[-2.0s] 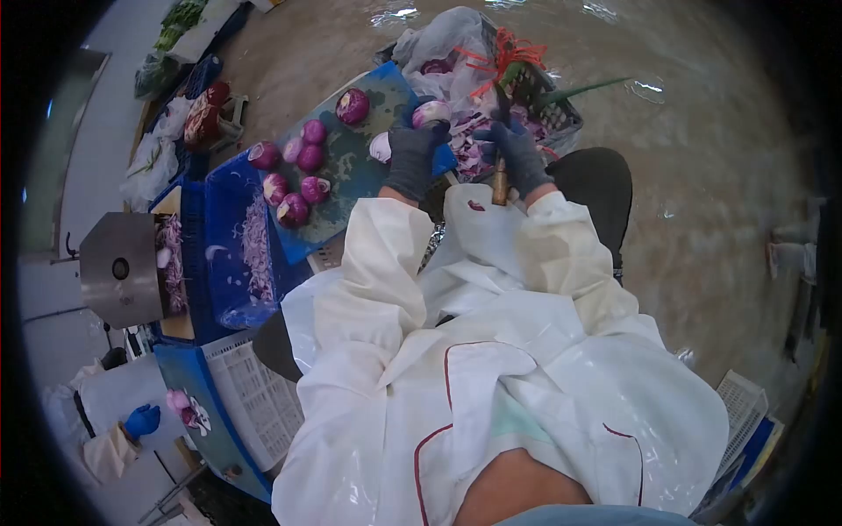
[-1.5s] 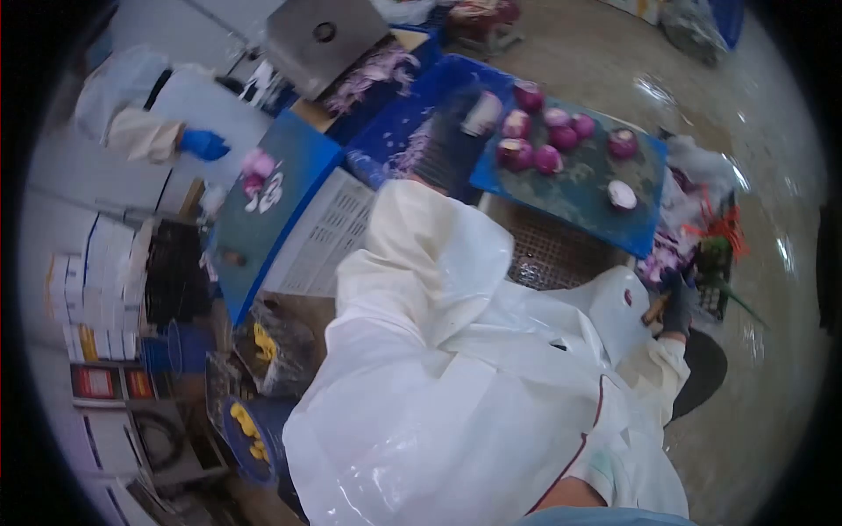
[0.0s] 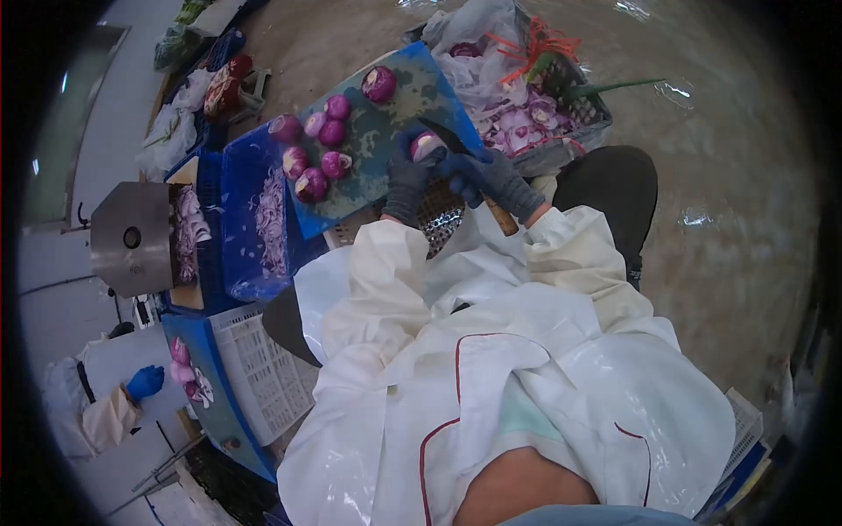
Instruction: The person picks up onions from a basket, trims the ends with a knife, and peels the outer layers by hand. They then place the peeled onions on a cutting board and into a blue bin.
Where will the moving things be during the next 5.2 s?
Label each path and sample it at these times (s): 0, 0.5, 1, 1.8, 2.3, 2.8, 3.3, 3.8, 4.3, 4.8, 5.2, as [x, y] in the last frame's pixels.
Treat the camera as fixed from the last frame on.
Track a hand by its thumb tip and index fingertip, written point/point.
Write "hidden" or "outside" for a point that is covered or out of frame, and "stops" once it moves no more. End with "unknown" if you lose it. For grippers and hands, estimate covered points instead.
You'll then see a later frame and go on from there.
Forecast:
knife with wooden handle: [471, 168] [480, 177] [470, 151] [520, 174] [505, 173] [492, 146] [486, 152] [465, 166] [434, 171] [540, 112] [477, 132]
red onion half: [426, 147] [442, 155] [437, 130] [303, 177] [220, 285] [186, 351] stops
large red onion: [311, 185] [311, 185] [311, 185] [311, 185] [311, 185] [313, 181] [326, 192] [340, 187] [409, 151] [434, 122] [445, 118]
left hand: [440, 151]/[421, 131] [453, 167]/[450, 144] [450, 136]/[436, 118] [315, 174]/[300, 158] [189, 330]/[190, 339] [306, 173]/[292, 180] [322, 191]/[318, 188] [361, 197]/[321, 178] [434, 172]/[400, 132] [457, 149]/[434, 101] [464, 145]/[444, 94]
right hand: [454, 160]/[450, 172] [458, 164]/[459, 182] [471, 159]/[466, 144] [509, 142]/[507, 140] [499, 150]/[493, 146] [483, 145]/[483, 134] [474, 155]/[474, 142] [464, 176]/[457, 153] [469, 184]/[446, 157] [546, 133]/[545, 110] [499, 152]/[485, 116]

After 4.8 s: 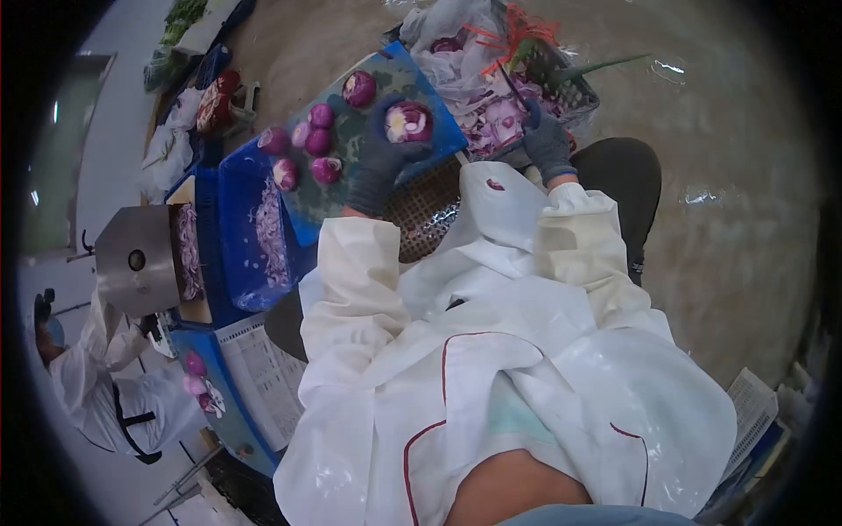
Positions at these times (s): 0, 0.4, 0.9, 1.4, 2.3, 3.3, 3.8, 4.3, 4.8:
knife with wooden handle: [520, 101] [453, 129] [451, 130] [454, 125] [458, 126] [419, 163] [455, 163] [455, 145] [436, 150]
large red onion: [408, 124] [419, 119] [417, 121] [420, 124] [392, 144] [389, 146] [377, 150] [382, 130] [406, 121]
left hand: [432, 149]/[406, 102] [438, 144]/[416, 95] [437, 148]/[407, 95] [439, 146]/[403, 94] [393, 157]/[364, 137] [384, 151]/[372, 142] [385, 154]/[370, 136] [403, 136]/[377, 108] [422, 133]/[402, 106]
right hand: [528, 122]/[525, 98] [478, 147]/[458, 112] [475, 146]/[459, 109] [479, 141]/[464, 111] [458, 137]/[459, 121] [456, 199]/[456, 188] [457, 195]/[463, 197] [458, 159]/[451, 133] [465, 164]/[452, 136]

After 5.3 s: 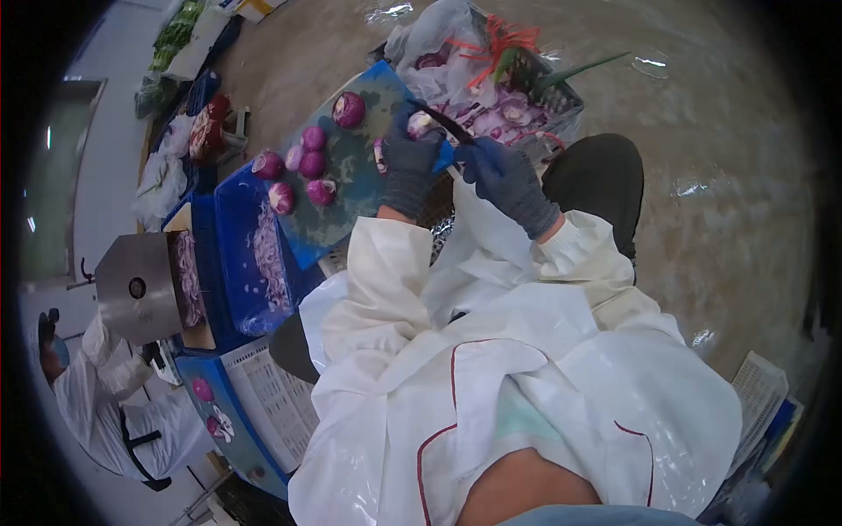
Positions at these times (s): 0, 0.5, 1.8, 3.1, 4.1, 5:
knife with wooden handle: [460, 134] [493, 123] [403, 153] [465, 137] [442, 167] [443, 148]
large red onion: [422, 125] [469, 104] [304, 205] [194, 402] stops
cut red onion half: [380, 155] [380, 155] [380, 155] [380, 155] [411, 158] [415, 138]
left hand: [440, 131]/[427, 110] [475, 117]/[471, 90] [317, 199]/[320, 191] [281, 199]/[273, 200] [425, 170]/[416, 149] [424, 138]/[415, 128]
right hand: [471, 155]/[465, 152] [489, 126]/[480, 148] [417, 166]/[409, 165] [458, 141]/[456, 140] [432, 168]/[433, 185] [452, 158]/[439, 133]

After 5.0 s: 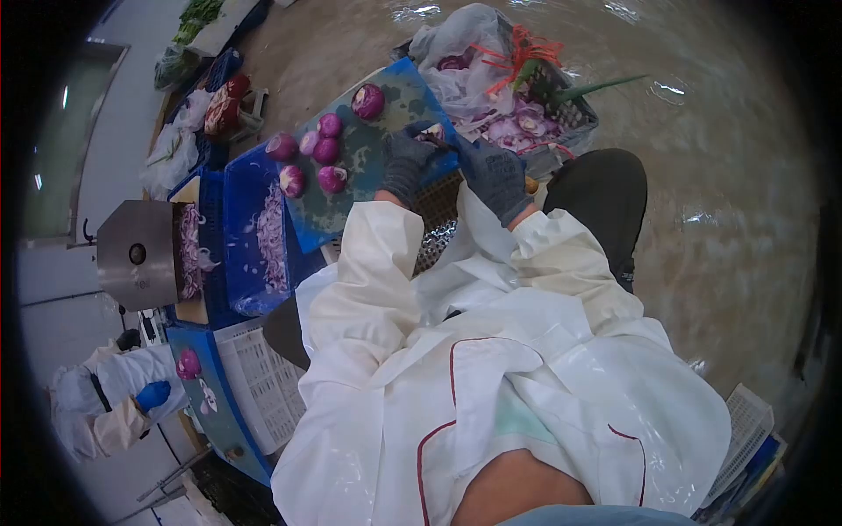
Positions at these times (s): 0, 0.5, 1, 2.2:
knife with wooden handle: [458, 147] [507, 133] [484, 138] [364, 98]
cut red onion half: [432, 135] [424, 125] [165, 301] [160, 357]
left hand: [440, 136]/[432, 126] [437, 132]/[421, 110] [171, 288]/[167, 287] [257, 242]/[247, 236]
right hand: [466, 158]/[456, 132] [494, 129]/[491, 127] [475, 155]/[473, 140] [371, 115]/[375, 109]

